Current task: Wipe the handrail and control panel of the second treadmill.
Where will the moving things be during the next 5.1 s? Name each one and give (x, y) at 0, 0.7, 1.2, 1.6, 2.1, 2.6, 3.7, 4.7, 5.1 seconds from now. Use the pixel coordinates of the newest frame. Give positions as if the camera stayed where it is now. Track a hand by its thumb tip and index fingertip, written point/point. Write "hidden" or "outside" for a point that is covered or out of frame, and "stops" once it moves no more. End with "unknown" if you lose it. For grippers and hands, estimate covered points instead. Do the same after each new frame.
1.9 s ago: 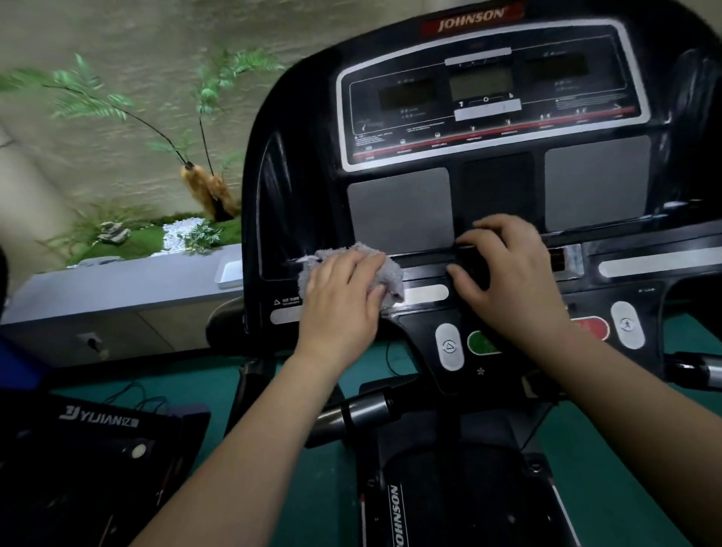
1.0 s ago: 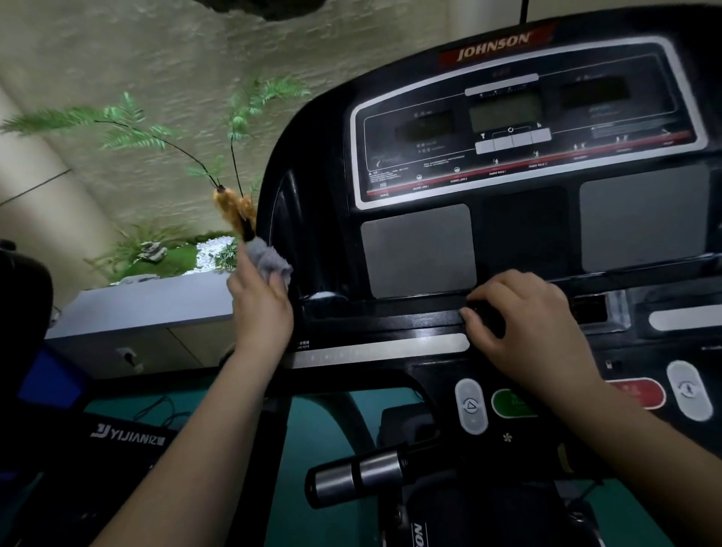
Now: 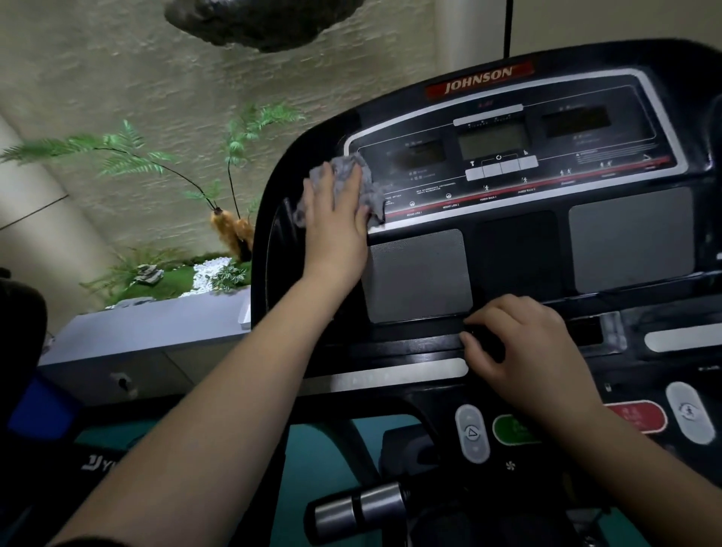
gray cleaning cloth: (344, 189) (303, 209) (305, 308) (330, 318) (337, 319) (332, 318) (433, 330) (474, 305) (646, 279)
left hand: (358, 205)/(352, 167) (300, 224)/(300, 189) (330, 320)/(330, 313) (328, 315)/(335, 324) (339, 306)/(328, 307) (338, 314)/(341, 314) (362, 318)/(366, 306) (333, 342)/(334, 338) (332, 343)/(334, 336)
right hand: (468, 335)/(472, 327) (469, 333)/(471, 326) (470, 333)/(471, 325) (470, 333)/(471, 325) (472, 332)/(472, 324) (472, 332)/(471, 324) (507, 317)/(501, 294) (420, 330)/(424, 327) (604, 294)/(615, 292)

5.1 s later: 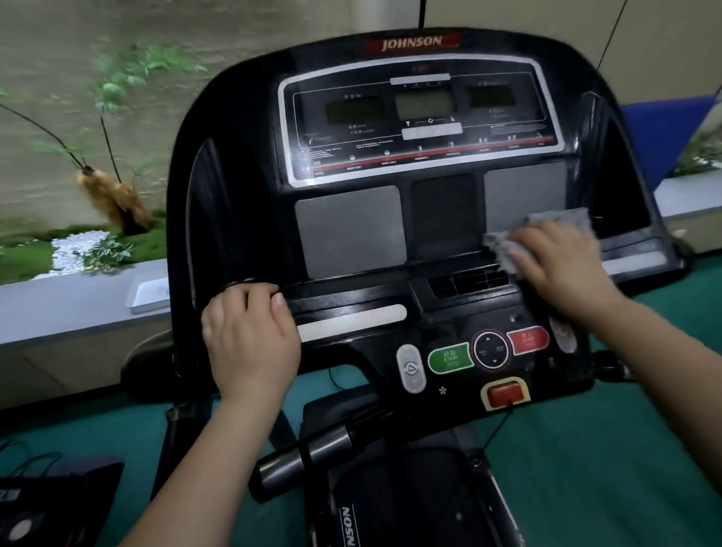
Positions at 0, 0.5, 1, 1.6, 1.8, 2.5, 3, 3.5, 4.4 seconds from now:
gray cleaning cloth: (539, 231) (429, 276) (586, 226) (633, 229) (635, 233) (658, 232) (616, 131) (533, 52) (619, 127)
left hand: (272, 299)/(271, 295) (368, 274)/(367, 266) (391, 271)/(385, 270) (390, 271)/(383, 271) (390, 273)/(383, 274) (499, 255)/(486, 255) stops
right hand: (510, 245)/(514, 246) (426, 275)/(409, 263) (586, 221)/(578, 226) (629, 232)/(613, 220) (614, 242)/(604, 225) (657, 239)/(653, 218) (621, 135)/(627, 102) (543, 46)/(530, 22) (632, 125)/(626, 104)

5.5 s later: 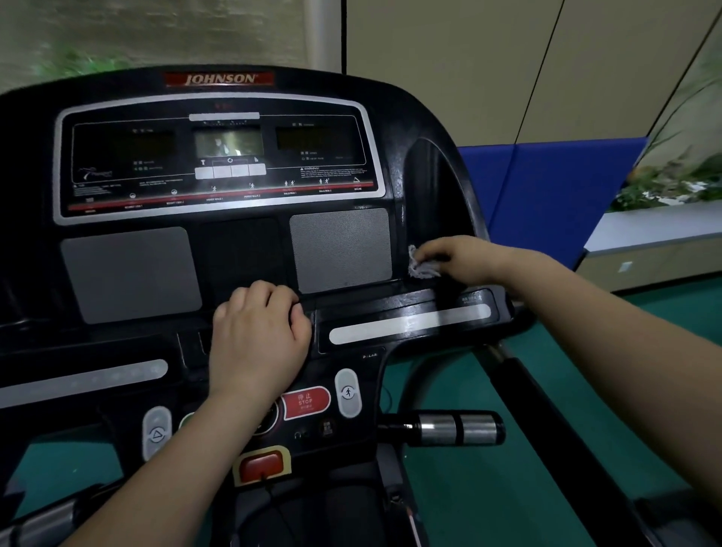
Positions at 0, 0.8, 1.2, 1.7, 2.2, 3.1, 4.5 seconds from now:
gray cleaning cloth: (423, 264) (417, 261) (415, 264) (345, 285) (415, 263) (480, 279) (469, 415)
right hand: (433, 265)/(411, 262) (415, 261)/(413, 251) (417, 268)/(417, 272) (354, 283)/(344, 280) (414, 262)/(411, 259) (474, 301)/(473, 272) (478, 418)/(480, 403)

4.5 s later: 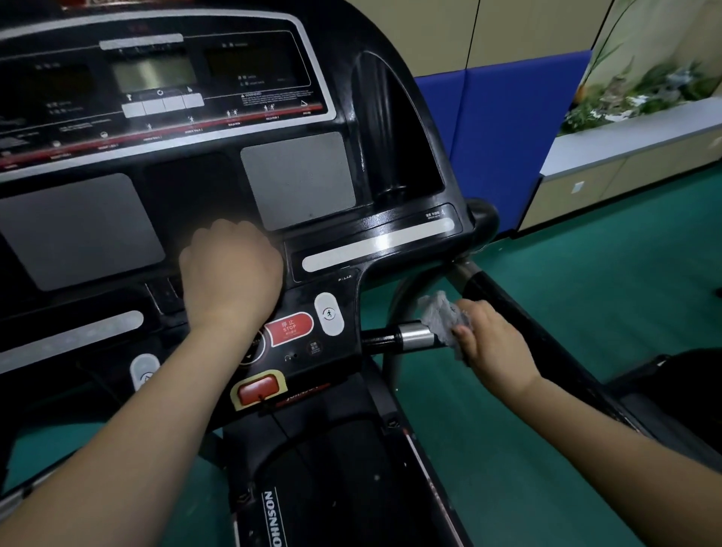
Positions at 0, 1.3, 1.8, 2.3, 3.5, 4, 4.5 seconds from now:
gray cleaning cloth: (443, 319) (460, 314) (395, 351) (394, 360) (419, 330) (416, 340) (636, 392)
left hand: (258, 241)/(249, 244) (258, 240)/(248, 242) (257, 240)/(247, 242) (258, 241)/(248, 242) (256, 241)/(246, 242) (394, 310)/(401, 293) (451, 333)/(433, 322)
right hand: (451, 318)/(453, 309) (462, 322)/(487, 312) (375, 334)/(378, 341) (373, 337)/(372, 357) (422, 332)/(426, 322) (420, 343)/(421, 322) (641, 406)/(642, 399)

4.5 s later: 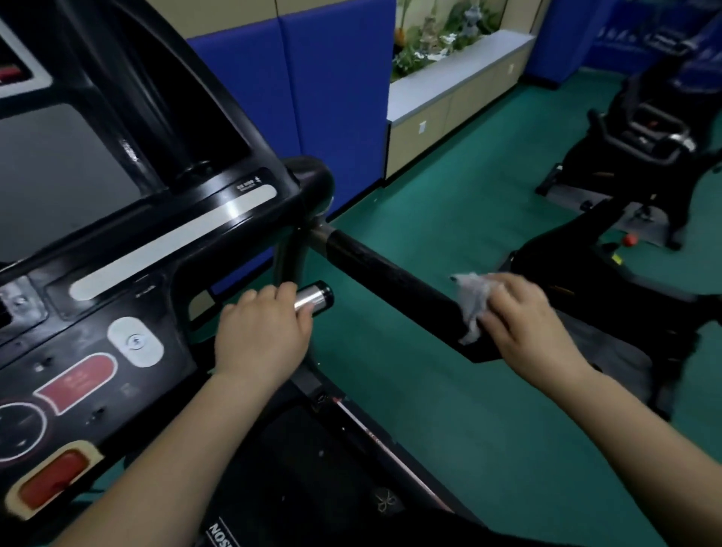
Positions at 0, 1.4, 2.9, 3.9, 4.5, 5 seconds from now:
gray cleaning cloth: (473, 300) (330, 245) (383, 268) (447, 334) (337, 245) (392, 305)
left hand: (306, 307)/(287, 302) (305, 302)/(287, 295) (372, 294)/(351, 252) (463, 342)/(433, 322) (341, 250)/(324, 240) (397, 307)/(390, 291)
right hand: (477, 311)/(479, 304) (343, 251)/(338, 230) (383, 259)/(370, 228) (421, 290)/(414, 280) stops

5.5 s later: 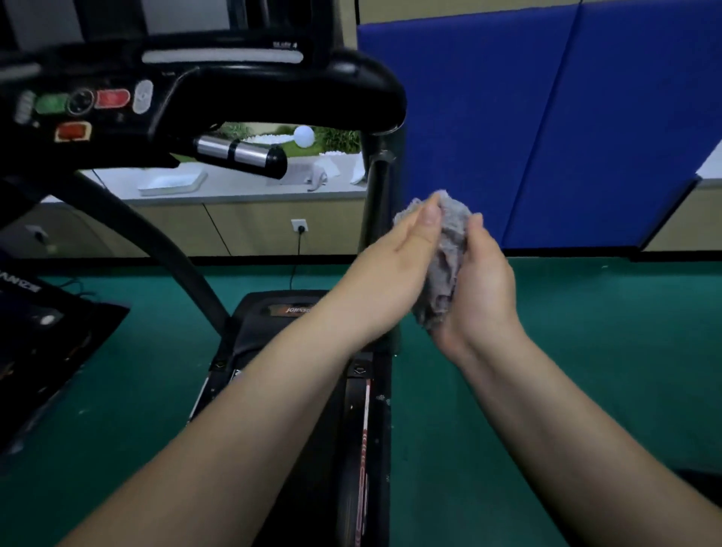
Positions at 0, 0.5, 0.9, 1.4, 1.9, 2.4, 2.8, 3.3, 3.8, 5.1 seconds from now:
gray cleaning cloth: (442, 254) (384, 295) (356, 222) (381, 285) (377, 209) (398, 217) (395, 361) (336, 290) (357, 330) (434, 374)
left hand: (439, 201)/(450, 180) (363, 321)/(372, 321) (360, 318)/(374, 320) (365, 323)/(375, 324) (369, 323)/(375, 326) (370, 326)/(382, 317) (368, 326)/(367, 314) (343, 375)/(349, 315) (335, 393)/(361, 330) (362, 327)/(371, 324)
right hand: (467, 218)/(416, 211) (399, 292)/(377, 264) (354, 209)/(340, 211) (388, 288)/(374, 259) (390, 204)/(378, 190) (403, 211)/(386, 215) (398, 309)/(365, 322) (338, 272)/(327, 272) (363, 347)/(344, 337) (437, 334)/(395, 343)

